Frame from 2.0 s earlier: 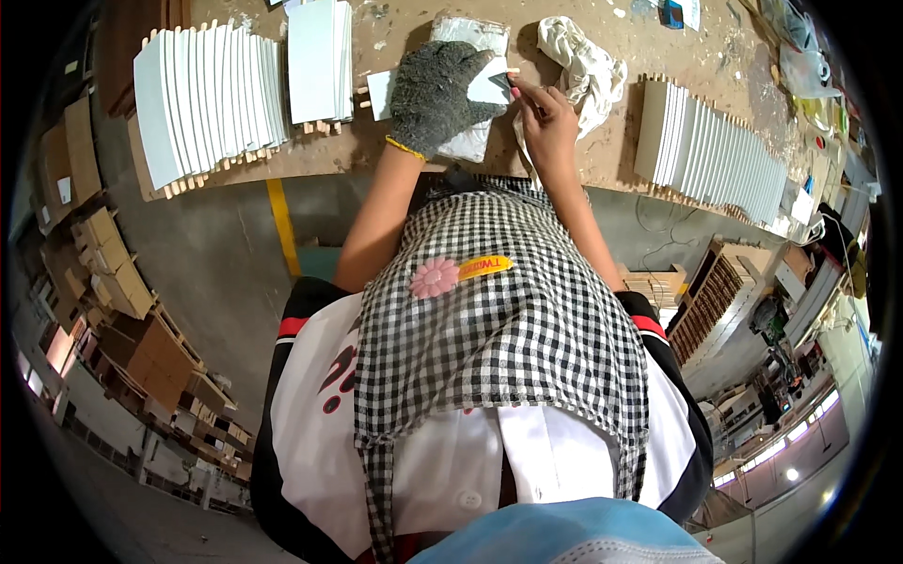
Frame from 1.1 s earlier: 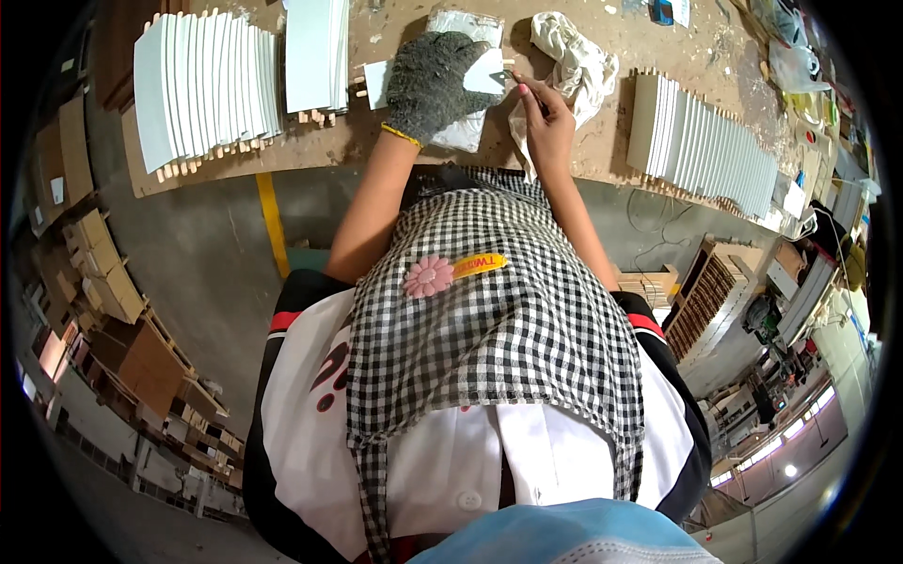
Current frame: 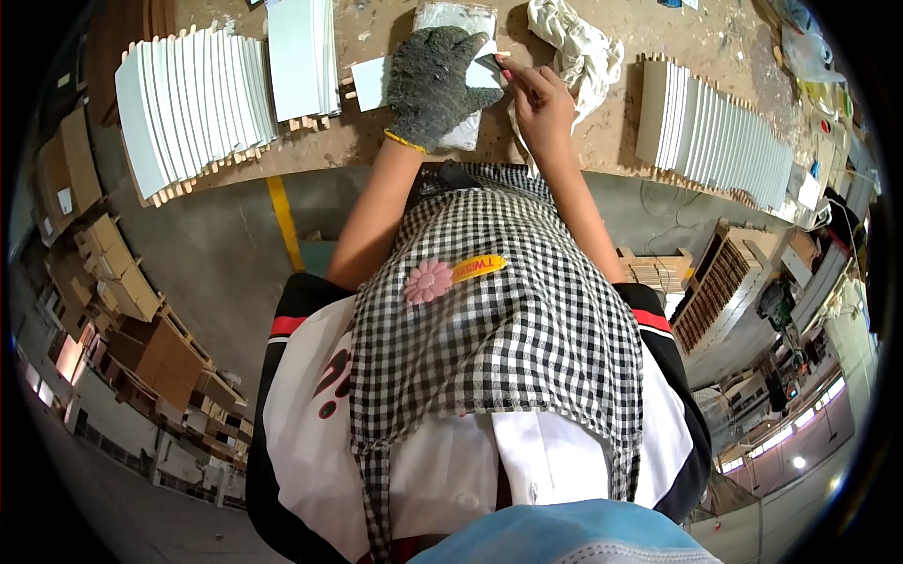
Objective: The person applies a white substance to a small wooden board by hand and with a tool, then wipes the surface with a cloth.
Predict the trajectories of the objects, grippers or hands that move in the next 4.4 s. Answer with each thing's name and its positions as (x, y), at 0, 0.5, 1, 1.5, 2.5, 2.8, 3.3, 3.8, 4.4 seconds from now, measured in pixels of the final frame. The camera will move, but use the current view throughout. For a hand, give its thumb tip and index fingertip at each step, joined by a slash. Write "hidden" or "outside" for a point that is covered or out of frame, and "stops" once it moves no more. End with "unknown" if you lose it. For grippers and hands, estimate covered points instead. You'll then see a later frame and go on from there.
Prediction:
small white board with dowels: (425, 75) (427, 75) (429, 74) (427, 74) (443, 70) (452, 75) (432, 77) (412, 102) (413, 98)
white cloth rag: (581, 54) (581, 54) (581, 54) (581, 54) (553, 78) (519, 58) (577, 6) (415, 55) (435, 54)
small metal scraper blade: (491, 63) (494, 68) (498, 68) (516, 67) hidden hidden hidden hidden hidden
left hand: (498, 91)/(484, 38) (500, 90)/(486, 38) (500, 89)/(486, 37) (503, 93)/(487, 37) (400, 108)/(384, 57) (444, 126)/(404, 82) (410, 122)/(431, 101) (400, 125)/(419, 101) (416, 127)/(414, 98)
right hand: (507, 79)/(503, 62) (511, 85)/(505, 70) (520, 83)/(511, 63) (536, 71)/(531, 49) (551, 28)/(557, 5) (527, 84)/(529, 50) outside (413, 85)/(400, 63) (441, 82)/(432, 59)

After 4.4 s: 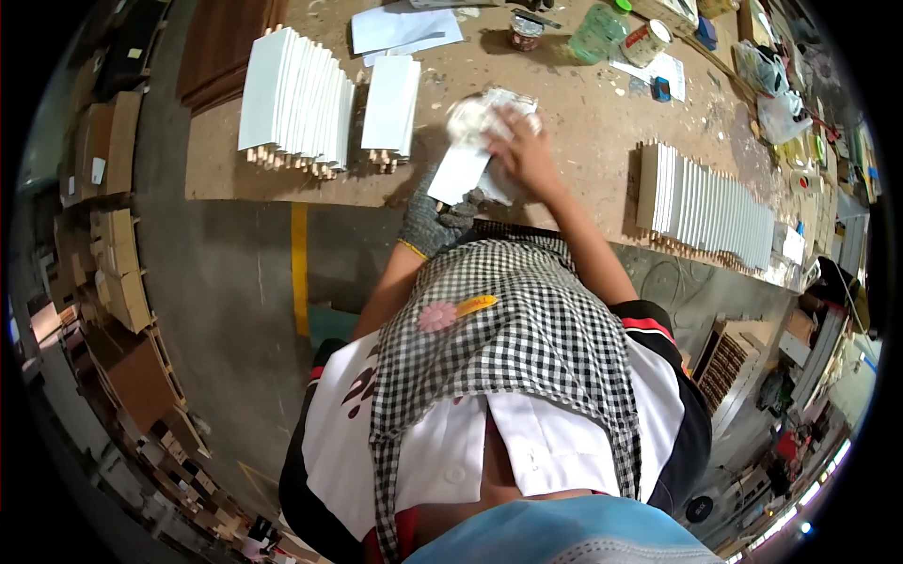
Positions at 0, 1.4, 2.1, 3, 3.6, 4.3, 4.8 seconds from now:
small white board with dowels: (467, 159) (665, 191) (581, 151) (514, 148) (515, 141) (499, 160) (521, 160)
white cloth rag: (487, 130) hidden (666, 266) (558, 112) (503, 148) (530, 133) (618, 137)
left hand: (468, 179)/(466, 162) (654, 213)/(640, 176) (565, 176)/(552, 151) (515, 206)/(467, 163) (475, 183)/(453, 155) (472, 177)/(470, 163) (488, 180)/(480, 162)
right hand: (489, 151)/(485, 133) (652, 246)/(681, 218) (675, 249)/(670, 235) (552, 67)/(556, 70) (479, 151)/(478, 143) (500, 169)/(492, 146) (521, 53)/(511, 32)

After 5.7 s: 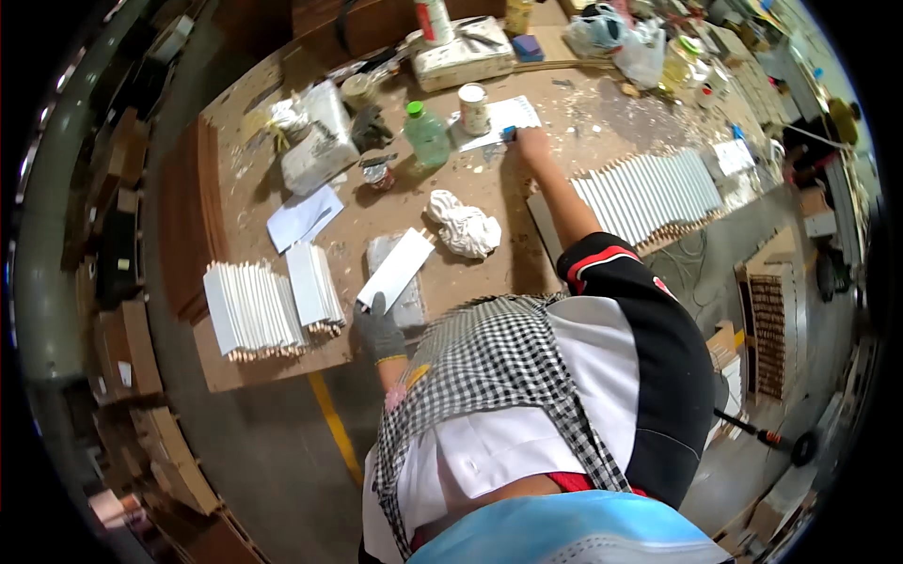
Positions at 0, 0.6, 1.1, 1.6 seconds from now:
small blue and black block tool: (511, 134) (475, 155) (422, 233) (420, 237)
right hand: (511, 146)/(517, 142) (478, 167)/(476, 147) (441, 248)/(422, 220) (440, 252)/(420, 225)

